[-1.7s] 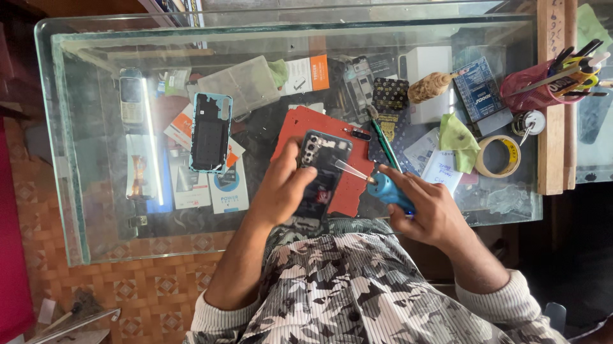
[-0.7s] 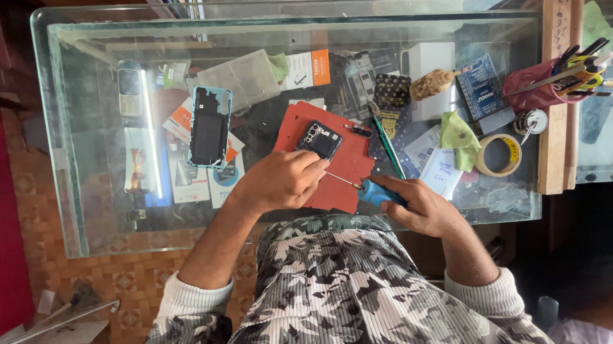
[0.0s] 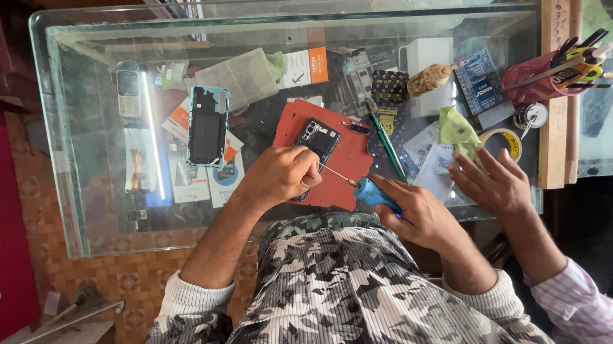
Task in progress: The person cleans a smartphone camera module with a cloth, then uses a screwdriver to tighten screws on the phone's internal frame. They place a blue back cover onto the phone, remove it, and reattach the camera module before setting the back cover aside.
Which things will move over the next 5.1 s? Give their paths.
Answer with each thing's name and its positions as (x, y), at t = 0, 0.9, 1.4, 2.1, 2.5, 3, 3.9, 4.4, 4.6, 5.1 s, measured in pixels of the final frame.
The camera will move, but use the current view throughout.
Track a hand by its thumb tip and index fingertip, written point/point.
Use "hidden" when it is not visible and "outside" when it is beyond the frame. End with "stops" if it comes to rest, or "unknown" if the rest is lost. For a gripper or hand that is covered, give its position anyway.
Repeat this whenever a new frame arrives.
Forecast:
opened smartphone: (314, 149) (314, 149) (314, 149) (314, 149) (319, 145) (326, 156) (338, 157) (338, 158) stops
blue electric screwdriver: (373, 194) (378, 192) (372, 193) (380, 189) (374, 176) (375, 188) (379, 186) stops
left hand: (316, 165)/(309, 166) (286, 124)/(283, 120) (314, 162)/(314, 155) (258, 101)/(235, 88) (329, 167)/(291, 132) (319, 152)/(316, 147) (328, 157)/(326, 148) (332, 158)/(324, 157) stops
right hand: (380, 211)/(373, 175) (383, 211)/(379, 174) (376, 209)/(374, 172) (383, 205)/(381, 169) (372, 190)/(378, 160) (377, 201)/(377, 161) (385, 201)/(385, 161) stops

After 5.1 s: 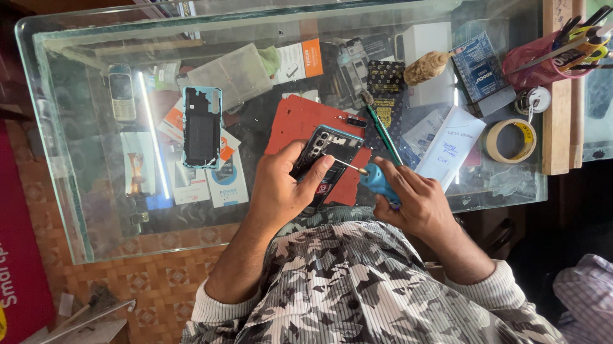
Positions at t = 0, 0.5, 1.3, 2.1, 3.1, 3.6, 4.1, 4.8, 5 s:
opened smartphone: (329, 164) (328, 163) (307, 137) (318, 153) (318, 153) (318, 153) (330, 156) (336, 154) (335, 152)
blue electric screwdriver: (378, 183) (377, 182) (394, 165) (380, 198) (385, 200) (458, 119) (423, 106) (427, 120) (427, 120)
red work mat: (312, 143) (312, 143) (312, 143) (312, 143) (312, 143) (312, 143) (335, 158) (329, 156) (329, 156)
tan wrapped squeeze bottle: (427, 67) (427, 67) (427, 67) (427, 67) (427, 67) (427, 67) (427, 67) (467, 53) (465, 54)
left hand: (329, 159)/(320, 158) (329, 158)/(318, 160) (289, 141)/(294, 135) (316, 188)/(319, 176) (282, 168)/(279, 170) (276, 158)/(261, 139) (310, 182)/(285, 162) (320, 180)/(290, 146) (318, 176)/(290, 147)
right hand: (383, 194)/(381, 157) (380, 193)/(382, 157) (393, 179)/(394, 142) (386, 214)/(370, 182) (388, 210)/(381, 177) (444, 125)/(468, 109) (414, 109)/(439, 92) (439, 58)/(482, 35) (454, 65)/(500, 48)

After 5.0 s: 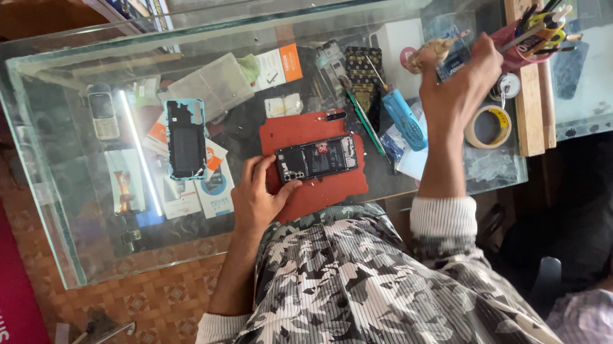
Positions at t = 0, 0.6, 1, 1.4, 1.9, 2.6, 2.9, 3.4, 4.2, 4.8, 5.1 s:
small black camera lens cover: (335, 116) (330, 118) (310, 149) (292, 177) (286, 179) (295, 178) (295, 177) (293, 174) (289, 171) stops
left hand: (301, 183)/(272, 157) (291, 176)/(271, 161) (284, 175)/(267, 161) (265, 180)/(267, 164) (276, 181)/(275, 174) (285, 182)/(283, 178) (290, 181)/(289, 177) (298, 181)/(303, 172) (276, 160)/(279, 152) (271, 158)/(273, 146) (271, 156)/(272, 146)
right hand: (422, 65)/(463, 47) (336, 119)/(335, 119) (443, 334)/(432, 343) (299, 183)/(295, 172) (299, 188)/(294, 174) (322, 171)/(317, 165) (388, 152)/(383, 149) (410, 151)/(408, 146) (532, 81)/(562, 52) (530, 78)/(543, 58) (421, 142)/(450, 105)

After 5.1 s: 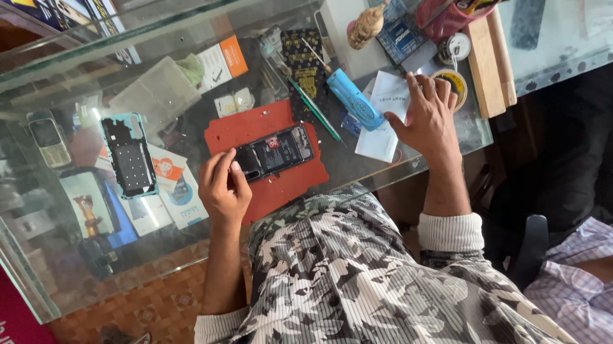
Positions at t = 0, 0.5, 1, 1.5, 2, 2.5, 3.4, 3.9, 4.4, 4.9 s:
opened smartphone: (272, 153) (256, 163) stops
white paper envelope: (385, 117) (383, 123) (386, 124) (381, 128) (380, 143) (361, 173) (297, 146) (291, 168) (290, 155) (291, 164)
green tweezers: (315, 110) (315, 110) (315, 110) (337, 86) (347, 81) stops
small cleaning toothbrush: hidden hidden hidden (313, 53) (335, 47) stops
black and gold patterned packet: (303, 60) (303, 60) (303, 60) (310, 51) (332, 46) (338, 53) stops
left hand: (233, 162)/(232, 151) (244, 167)/(244, 157) (331, 149)/(326, 131) (338, 113)/(324, 92) (342, 107)/(337, 78) (317, 115)/(312, 93) (299, 192)/(301, 190) (280, 212)/(282, 218) (280, 200)/(282, 185) (276, 204)/(282, 196)
right hand: (389, 120)/(411, 76) (396, 111)/(409, 88) (412, 89)/(418, 85) (387, 128)/(408, 87) (392, 143)/(416, 113) (392, 191)/(382, 152) (322, 155)/(315, 139) (343, 118)/(342, 123) (339, 112)/(335, 112) (334, 125)/(333, 120)

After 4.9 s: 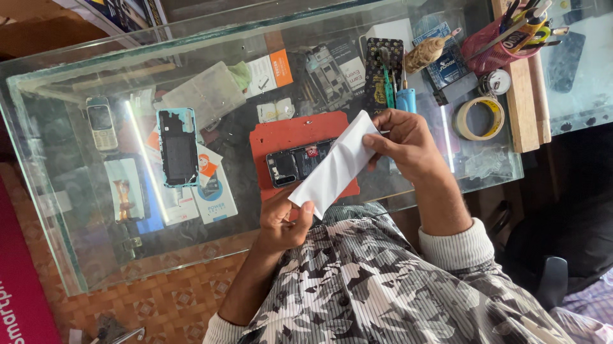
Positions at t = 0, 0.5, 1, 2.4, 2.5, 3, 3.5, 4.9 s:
small black camera lens cover: (285, 180) (285, 180) (285, 180) (285, 180) (285, 180) (285, 180) (292, 181) (190, 167)
white paper envelope: (335, 164) (336, 153) (322, 152) (308, 245) (307, 246) (256, 232) (280, 229) (212, 215)
glossy blue phone back cover: hidden hidden hidden (324, 145) (322, 143) (321, 127) (334, 133) (326, 155)
left hand: (307, 204)/(312, 197) (305, 186)/(302, 175) (285, 178)/(286, 179) (312, 182)/(322, 195) (319, 186)/(326, 195) (254, 189)/(246, 183) (291, 191)/(285, 178) (199, 174)/(176, 166)
right hand: (370, 137)/(369, 132) (375, 119)/(370, 124) (368, 116)/(365, 122) (330, 180)/(311, 139) (332, 179)/(314, 142) (331, 158)/(335, 118) (341, 161)/(348, 120) (343, 177)/(332, 151)

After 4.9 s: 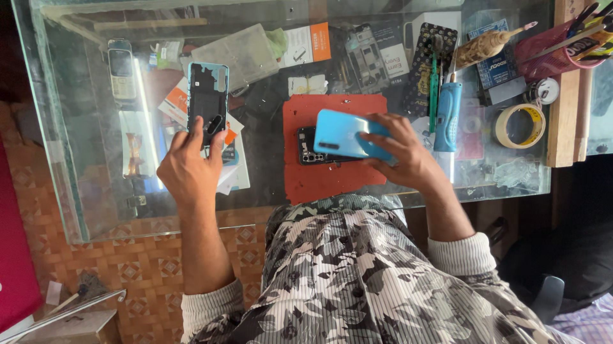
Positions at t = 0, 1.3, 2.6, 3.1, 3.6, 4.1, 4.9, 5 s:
small black camera lens cover: (215, 124) (213, 123) (213, 123) (211, 123) (226, 139) (345, 162) (349, 169) (352, 168)
white paper envelope: (228, 178) (274, 206) (268, 205) (229, 186) (246, 205) (314, 228) (323, 229) (325, 229)
glossy blue phone back cover: (354, 137) (336, 141) (337, 142) (348, 129) (366, 108) stops
left hand: (221, 133)/(200, 120) (307, 164)/(302, 134) (296, 155)/(284, 134) (215, 124)/(210, 119) (239, 134)/(239, 131) (340, 165)/(328, 138) (345, 161)/(348, 147) (348, 160)/(351, 146)
right hand: (367, 163)/(362, 134) (357, 162)/(339, 143) (357, 165)/(341, 141) (363, 155)/(358, 128) (376, 135)/(376, 109) (361, 159)/(356, 151) (360, 157)/(357, 158) (361, 154)/(358, 158)

